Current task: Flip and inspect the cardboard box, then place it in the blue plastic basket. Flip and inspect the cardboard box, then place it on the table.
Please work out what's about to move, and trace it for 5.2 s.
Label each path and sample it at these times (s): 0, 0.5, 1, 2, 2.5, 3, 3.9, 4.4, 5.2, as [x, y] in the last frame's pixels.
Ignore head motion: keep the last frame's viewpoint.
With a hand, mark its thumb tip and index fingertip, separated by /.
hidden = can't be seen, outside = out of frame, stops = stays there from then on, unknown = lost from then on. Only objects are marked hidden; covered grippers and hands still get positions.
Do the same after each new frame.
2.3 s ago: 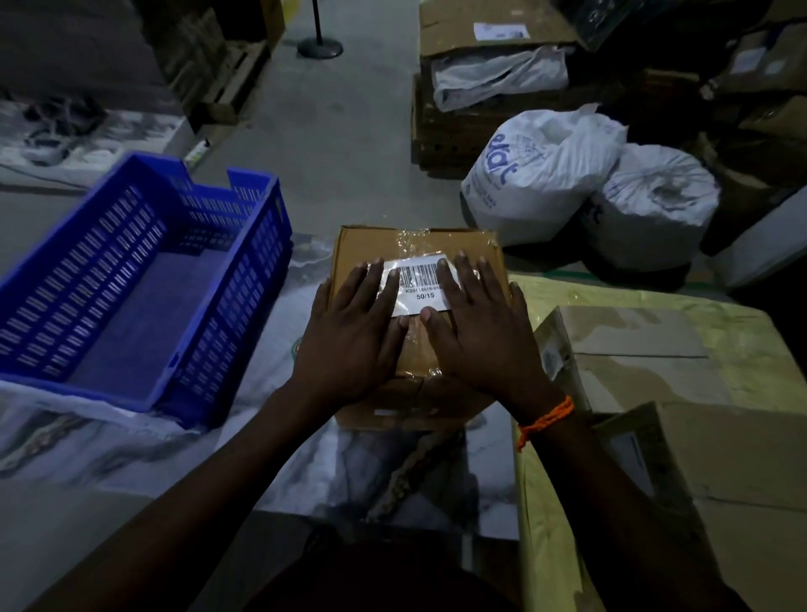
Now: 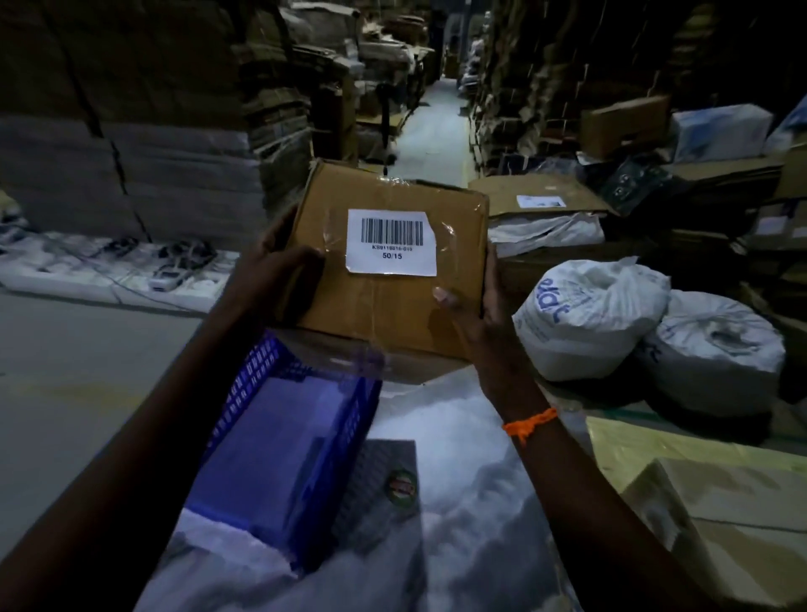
light brown PICO cardboard box: outside outside outside outside outside outside outside [715, 514] [468, 497]

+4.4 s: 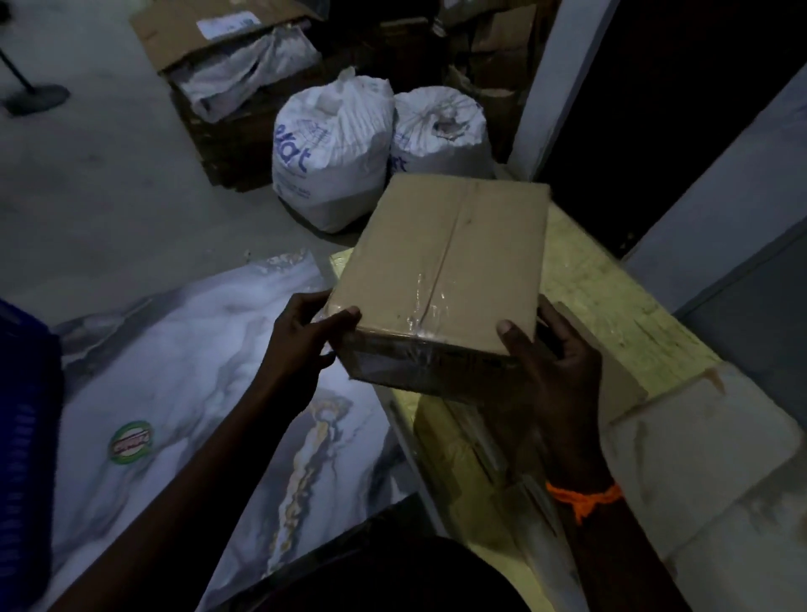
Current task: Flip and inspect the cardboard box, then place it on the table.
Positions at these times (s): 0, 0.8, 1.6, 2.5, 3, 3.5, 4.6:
light brown PICO cardboard box: [441, 280] [215, 395] [231, 415] [219, 363] [206, 370] [210, 370] [218, 370]
left hand: [357, 310]/[341, 297] [194, 494]/[150, 464] [151, 459]/[135, 448] [99, 374]/[93, 374] [86, 418]/[119, 421] [85, 422]/[114, 413] [101, 393]/[128, 392]
right hand: [503, 324]/[533, 297] [309, 407]/[299, 364] [296, 373]/[300, 351] [263, 302]/[280, 283] unknown

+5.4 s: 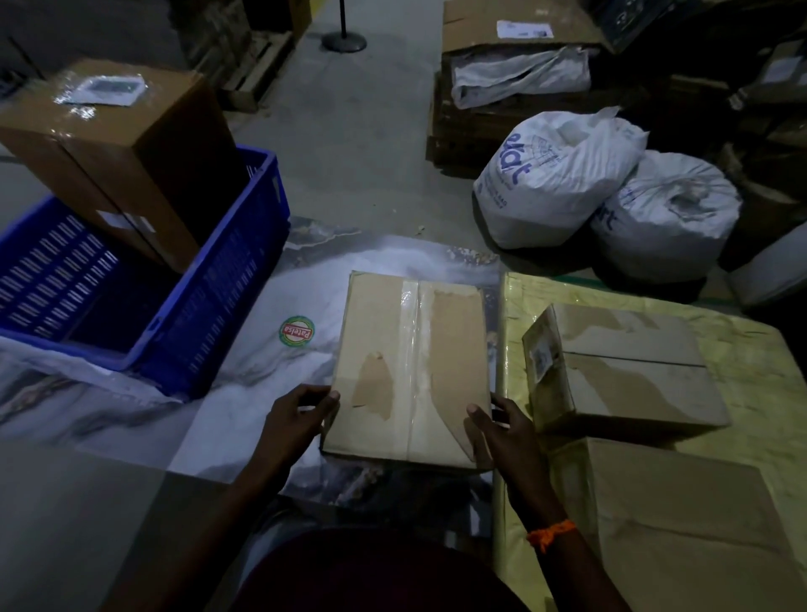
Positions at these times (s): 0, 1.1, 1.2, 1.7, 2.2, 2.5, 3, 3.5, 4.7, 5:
light brown PICO cardboard box: [410, 372] [419, 355] [427, 344] [453, 323] [476, 327] [437, 317] [363, 300] [378, 336] [414, 349] [406, 371]
left hand: [336, 393]/[334, 394] [374, 316]/[358, 292] [377, 295]/[359, 276] [369, 296]/[364, 303] [405, 307]/[386, 308] [355, 299]/[336, 254] [301, 246]/[295, 248] [284, 326]/[279, 308] [303, 278]/[316, 295] [324, 350]/[321, 339]
right hand: [472, 405]/[483, 391] [472, 311]/[489, 299] [482, 298]/[505, 288] [555, 332]/[538, 336] [567, 341]/[557, 334] [545, 320]/[532, 303] [434, 332]/[457, 324] [458, 341]/[477, 321] [543, 324]/[515, 329] [479, 378]/[479, 374]

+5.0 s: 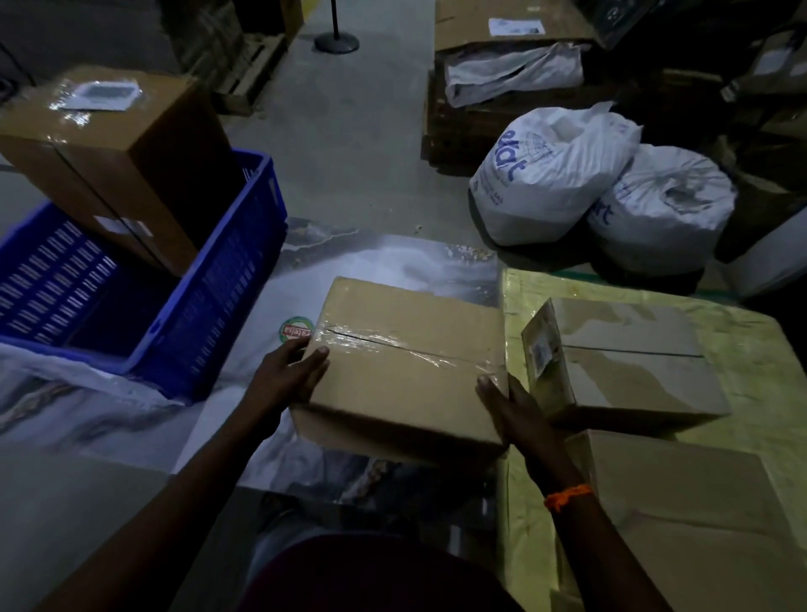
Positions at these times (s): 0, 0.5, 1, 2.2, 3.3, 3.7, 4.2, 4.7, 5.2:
light brown PICO cardboard box: [406, 368] [407, 385] [414, 380] [428, 367] [432, 367] [434, 363] [433, 360] [430, 364] [421, 331]
left hand: [325, 349]/[321, 338] [339, 363]/[324, 358] [348, 325]/[331, 305] [318, 374]/[320, 362] [402, 368]/[404, 334] [403, 360]/[399, 317] [396, 350]/[378, 302] [363, 318]/[358, 333] [341, 313]/[340, 328]
right hand: [479, 373]/[479, 369] [478, 382]/[487, 377] [483, 329]/[494, 331] [535, 398]/[546, 369] [417, 372]/[424, 332] [434, 367]/[445, 319] [460, 359]/[484, 310] [513, 327]/[505, 337] [490, 333]/[506, 335]

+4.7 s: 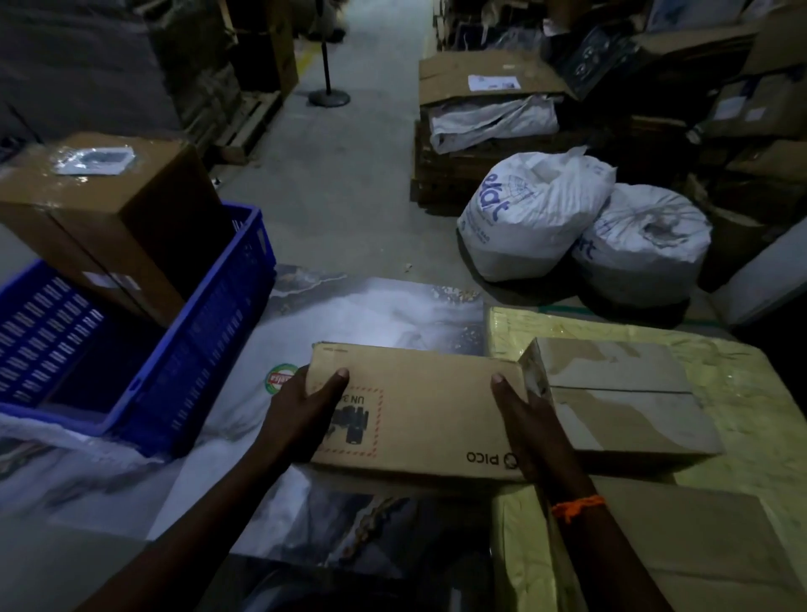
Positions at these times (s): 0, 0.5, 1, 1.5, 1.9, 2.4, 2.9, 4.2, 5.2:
light brown PICO cardboard box: [414, 414] [405, 379] [403, 408] [409, 405] [409, 404] [406, 405] [408, 407] [393, 388] [393, 382]
left hand: [345, 368]/[341, 383] [323, 364]/[323, 378] [319, 420]/[306, 417] [384, 394]/[380, 365] [383, 401]/[377, 373] [373, 419]/[367, 380] [360, 372]/[333, 355] [346, 376]/[344, 338] [369, 374]/[359, 326]
right hand: [494, 373]/[488, 382] [473, 378]/[491, 380] [477, 429]/[500, 410] [397, 389]/[408, 357] [401, 399]/[414, 365] [417, 419]/[434, 378] [457, 367]/[484, 357] [445, 377]/[475, 342] [414, 374]/[437, 324]

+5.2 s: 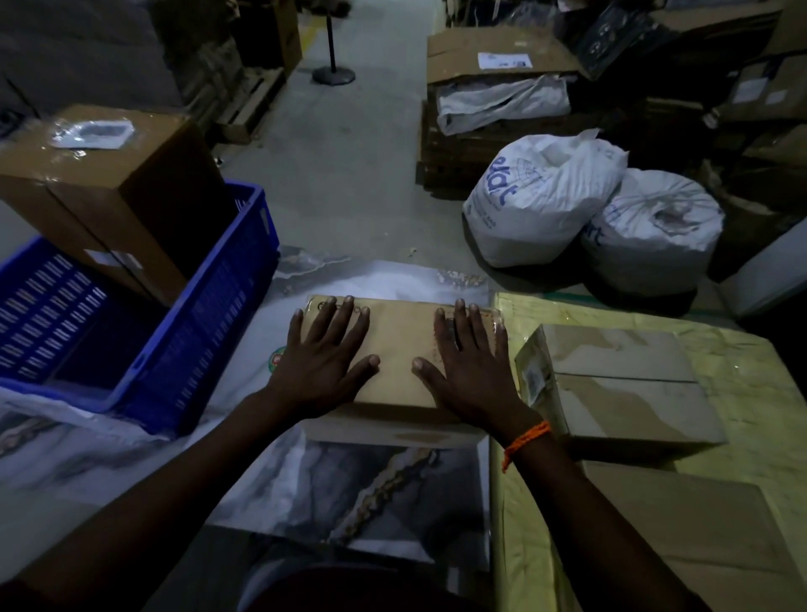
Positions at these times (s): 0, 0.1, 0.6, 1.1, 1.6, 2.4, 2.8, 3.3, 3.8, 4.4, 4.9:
light brown PICO cardboard box: [397, 366] [400, 367] [405, 369] [404, 346] [400, 391] [402, 394] [400, 393] [404, 392] [388, 350] [345, 354] [362, 318]
left hand: [373, 358]/[364, 309] [373, 358]/[364, 310] [344, 316]/[319, 298] [319, 331]/[310, 332] [306, 412]/[300, 410] [384, 385]/[379, 359] [372, 416]/[363, 374] [360, 394]/[339, 354] [368, 392]/[328, 344] [331, 385]/[248, 330] [346, 411]/[312, 369]
right hand: [419, 358]/[443, 309] [417, 360]/[442, 310] [460, 312]/[476, 324] [472, 362]/[493, 352] [475, 422]/[500, 404] [400, 379]/[406, 345] [414, 415]/[428, 374] [452, 386]/[490, 381] [428, 335]/[456, 285] [357, 339]/[345, 255] [371, 341]/[340, 310]

